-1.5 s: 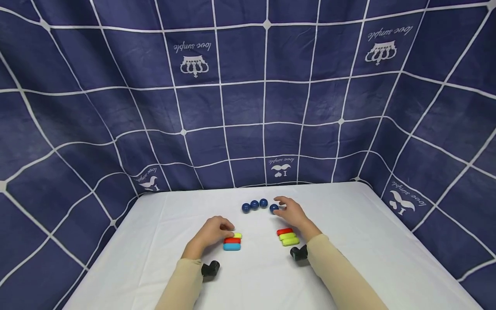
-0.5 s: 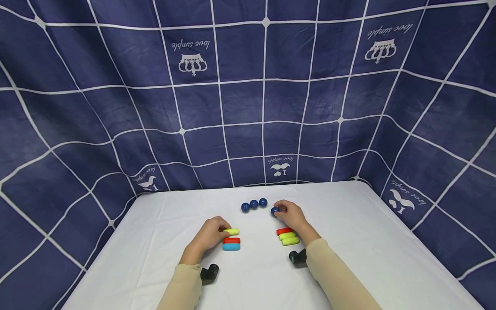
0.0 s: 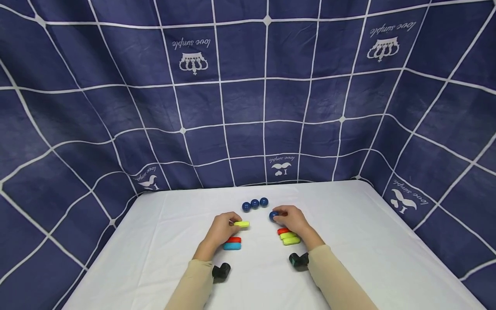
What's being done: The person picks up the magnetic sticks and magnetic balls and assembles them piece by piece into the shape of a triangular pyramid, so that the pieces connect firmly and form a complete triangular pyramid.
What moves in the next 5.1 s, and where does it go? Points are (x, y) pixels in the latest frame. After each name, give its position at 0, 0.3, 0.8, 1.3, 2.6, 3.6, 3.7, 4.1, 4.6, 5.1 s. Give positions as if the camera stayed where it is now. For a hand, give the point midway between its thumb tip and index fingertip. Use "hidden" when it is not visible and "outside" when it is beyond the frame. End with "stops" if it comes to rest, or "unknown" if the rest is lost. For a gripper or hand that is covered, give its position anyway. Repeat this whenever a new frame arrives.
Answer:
yellow magnetic stick: (241, 224) (249, 222) (257, 222) stops
red magnetic stick: (284, 231) (284, 231) (284, 231) (284, 231) (284, 231) (283, 228) (283, 227) (277, 224) stops
left hand: (237, 228) (244, 226) (251, 226) (251, 227) (250, 227) stops
right hand: (271, 217) (269, 219) (266, 222) (265, 223) (271, 224) (282, 232) (281, 230) (274, 228) stops

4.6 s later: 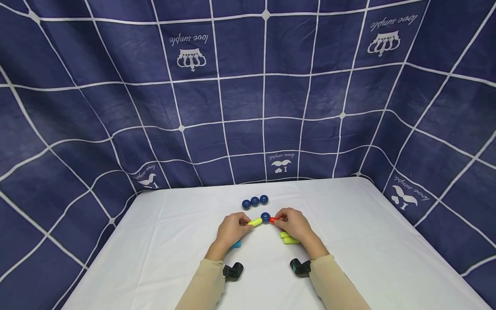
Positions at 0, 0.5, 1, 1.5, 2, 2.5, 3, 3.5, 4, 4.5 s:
yellow magnetic stick: (255, 222) (255, 222) (256, 223) (257, 228) (254, 236) (252, 237) (255, 236) stops
red magnetic stick: (275, 220) (277, 219) (275, 218) (273, 218) (267, 221) (265, 220) (265, 220) (263, 218) stops
dark blue magnetic ball: (265, 217) (265, 216) (263, 216) (261, 217) (256, 223) (253, 223) stops
right hand: (272, 224) (276, 224) (275, 223) (273, 221) (266, 222) (266, 222) (265, 221) (267, 216) (266, 197) (261, 199)

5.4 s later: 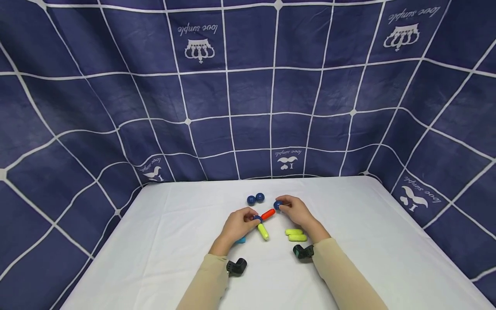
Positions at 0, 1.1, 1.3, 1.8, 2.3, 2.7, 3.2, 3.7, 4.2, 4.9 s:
dark blue magnetic ball: (260, 197) (260, 197) (260, 197) (260, 197) (260, 198) (262, 200) (265, 197) (276, 213) (276, 236) (274, 240)
right hand: (276, 204) (276, 210) (274, 206) (262, 198) (258, 198) (260, 199) (262, 197) (272, 214) (273, 239) (270, 243)

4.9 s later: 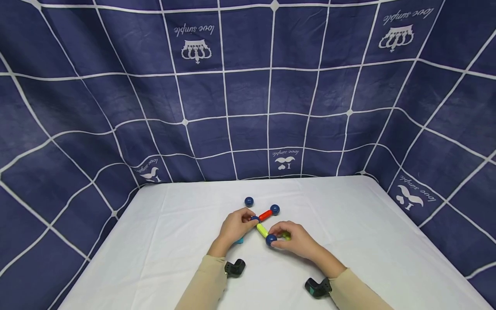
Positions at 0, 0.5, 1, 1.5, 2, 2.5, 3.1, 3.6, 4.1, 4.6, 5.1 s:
yellow magnetic stick: (290, 232) (290, 232) (290, 232) (290, 232) (295, 232) (297, 217) (285, 218) (282, 218) (278, 220) stops
dark blue magnetic ball: (271, 240) (276, 237) (279, 233) stops
right hand: (268, 242) (272, 240) (276, 234) (287, 228) (294, 233) (296, 218) (284, 219) (281, 219) (277, 220) (276, 224) (276, 230)

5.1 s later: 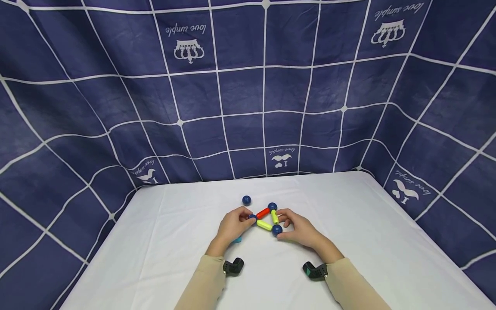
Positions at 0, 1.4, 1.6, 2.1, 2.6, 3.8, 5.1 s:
yellow magnetic stick: hidden (291, 234) (292, 234) (290, 227) (283, 217) (279, 219) (280, 219)
dark blue magnetic ball: (253, 219) (252, 219) (253, 219) (253, 219) (252, 219) (252, 219) (252, 233)
left hand: (251, 220) (250, 221) (250, 220) (251, 220) (251, 220) (250, 221) (229, 235)
right hand: (273, 228) (286, 238) (288, 241) (287, 232) (280, 220) (274, 226) (276, 230)

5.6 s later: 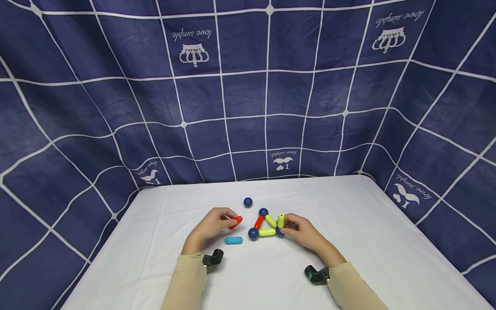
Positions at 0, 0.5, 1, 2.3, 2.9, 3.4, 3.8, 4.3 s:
red magnetic stick: (236, 222) (252, 223) stops
light blue magnetic stick: (234, 240) (234, 240) (234, 240) (237, 241) (235, 239) (237, 227) (249, 211) (261, 204)
left hand: (235, 224) (250, 225) (252, 231) (239, 238) (236, 241) (236, 226) (245, 212) (257, 205)

